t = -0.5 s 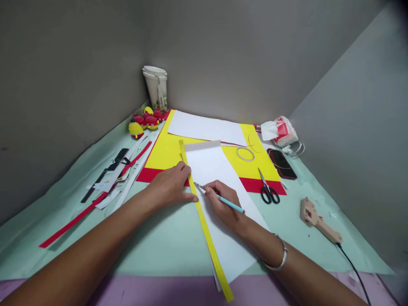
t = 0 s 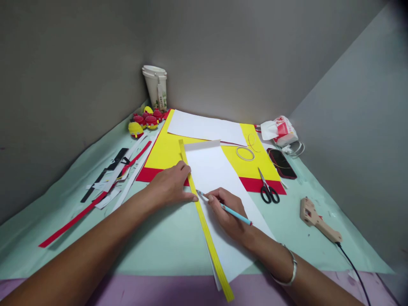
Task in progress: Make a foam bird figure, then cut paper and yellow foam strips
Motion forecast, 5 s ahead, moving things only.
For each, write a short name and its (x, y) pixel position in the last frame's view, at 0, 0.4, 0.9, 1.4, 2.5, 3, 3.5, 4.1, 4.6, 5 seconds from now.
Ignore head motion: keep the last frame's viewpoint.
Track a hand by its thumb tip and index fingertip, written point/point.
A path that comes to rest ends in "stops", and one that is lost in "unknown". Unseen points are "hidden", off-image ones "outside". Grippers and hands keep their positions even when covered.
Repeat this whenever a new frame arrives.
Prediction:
light blue pencil: (224, 207) (228, 214) (232, 221) (235, 227) (223, 249) (225, 261) (230, 275) (230, 277) (230, 277) (228, 274)
yellow foam strip: (200, 212) (200, 213) (200, 213) (201, 213) (201, 212) (201, 213) (203, 215) (203, 216) (203, 216) (198, 201)
white paper sheet with folded end: (222, 202) (222, 202) (222, 202) (222, 202) (222, 202) (222, 202) (222, 202) (222, 202) (225, 200) (222, 193)
left hand: (197, 197)/(191, 178) (198, 198)/(190, 178) (197, 198)/(191, 177) (198, 197)/(191, 177) (197, 196)/(194, 192) (197, 197)/(197, 206) (209, 230)/(202, 212) (208, 239)/(204, 212) (210, 242)/(203, 213) (205, 229)/(199, 202)
right hand: (212, 198)/(208, 202) (214, 202)/(210, 208) (217, 208)/(213, 216) (219, 214)/(214, 221) (212, 243)/(206, 245) (219, 257)/(209, 258) (224, 303)/(219, 287) (223, 295)/(216, 288) (226, 285)/(216, 283) (220, 272)/(211, 272)

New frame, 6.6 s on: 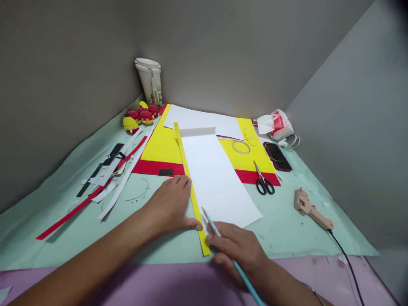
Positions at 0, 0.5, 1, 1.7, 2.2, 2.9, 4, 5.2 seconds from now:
light blue pencil: (230, 256) (223, 188) (218, 188) (216, 190) (218, 195) (228, 215) (249, 262) (260, 282)
right hand: (219, 254)/(207, 238) (207, 180)/(202, 177) (204, 181)/(198, 182) (203, 182)/(196, 182) (205, 187)/(198, 187) (212, 206)/(203, 207) (225, 246)/(214, 250) (233, 263)/(222, 268)

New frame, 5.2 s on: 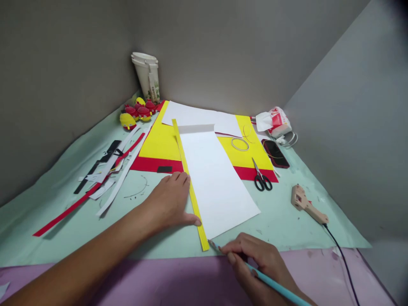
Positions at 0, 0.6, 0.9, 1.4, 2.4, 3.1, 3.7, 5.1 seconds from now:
light blue pencil: (258, 275) (214, 243) (222, 237) (318, 206) (265, 159) (251, 162) stops
yellow foam strip: (190, 184) (190, 185) (188, 182) (231, 151) (249, 138) (255, 140) stops
black-handled scissors: (260, 176) (260, 176) (260, 176) (260, 176) (260, 176) (260, 176) (261, 170) (252, 206)
left hand: (200, 223)/(191, 186) (192, 174)/(185, 171) (177, 161)/(175, 166) (176, 161)/(175, 165) (176, 164)/(175, 167) (181, 167)/(179, 171) (185, 168)/(181, 173) (197, 181)/(197, 186)
right hand: (232, 257)/(221, 263) (209, 257)/(212, 261) (228, 247)/(217, 246) (291, 187)/(295, 186) (261, 155)/(259, 152) (263, 165)/(259, 155) (260, 180)/(261, 173) (247, 212)/(238, 200)

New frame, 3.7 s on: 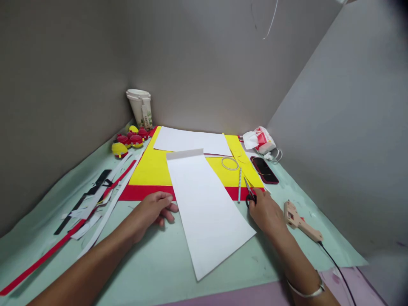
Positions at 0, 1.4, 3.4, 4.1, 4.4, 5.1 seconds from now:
white paper sheet with folded end: (204, 206) (205, 202) (205, 198) stops
black-handled scissors: (251, 193) (239, 238) hidden (224, 286) stops
left hand: (177, 196)/(173, 200) (189, 209)/(189, 215) (204, 252)/(207, 232) (204, 251)/(206, 235) stops
right hand: (253, 200)/(253, 192) (240, 240)/(232, 226) unknown

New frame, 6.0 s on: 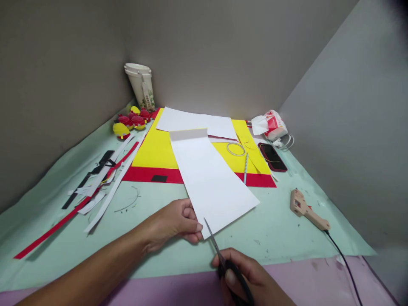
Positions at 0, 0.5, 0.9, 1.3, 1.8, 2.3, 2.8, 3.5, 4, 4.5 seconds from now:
left hand: (207, 231)/(208, 219) (206, 231)/(208, 217) (207, 231)/(207, 217) (206, 231)/(208, 217) (204, 223)/(207, 215) (204, 223)/(207, 215) (204, 223)/(207, 216) (202, 219)/(205, 213) stops

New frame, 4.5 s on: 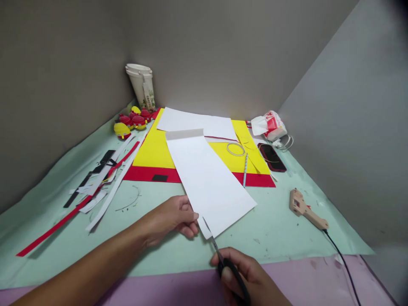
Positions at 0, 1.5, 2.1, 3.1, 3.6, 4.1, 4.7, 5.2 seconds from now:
left hand: (203, 218)/(205, 212) (197, 198)/(195, 201) (198, 200)/(197, 200) (199, 203)/(198, 202) (198, 199)/(196, 204) stops
right hand: (221, 269)/(213, 269) (221, 269)/(213, 268) (221, 269)/(213, 268) (219, 267)/(211, 265) (218, 267)/(212, 266) (210, 278)/(217, 254) (209, 276)/(212, 249) (211, 273)/(207, 256)

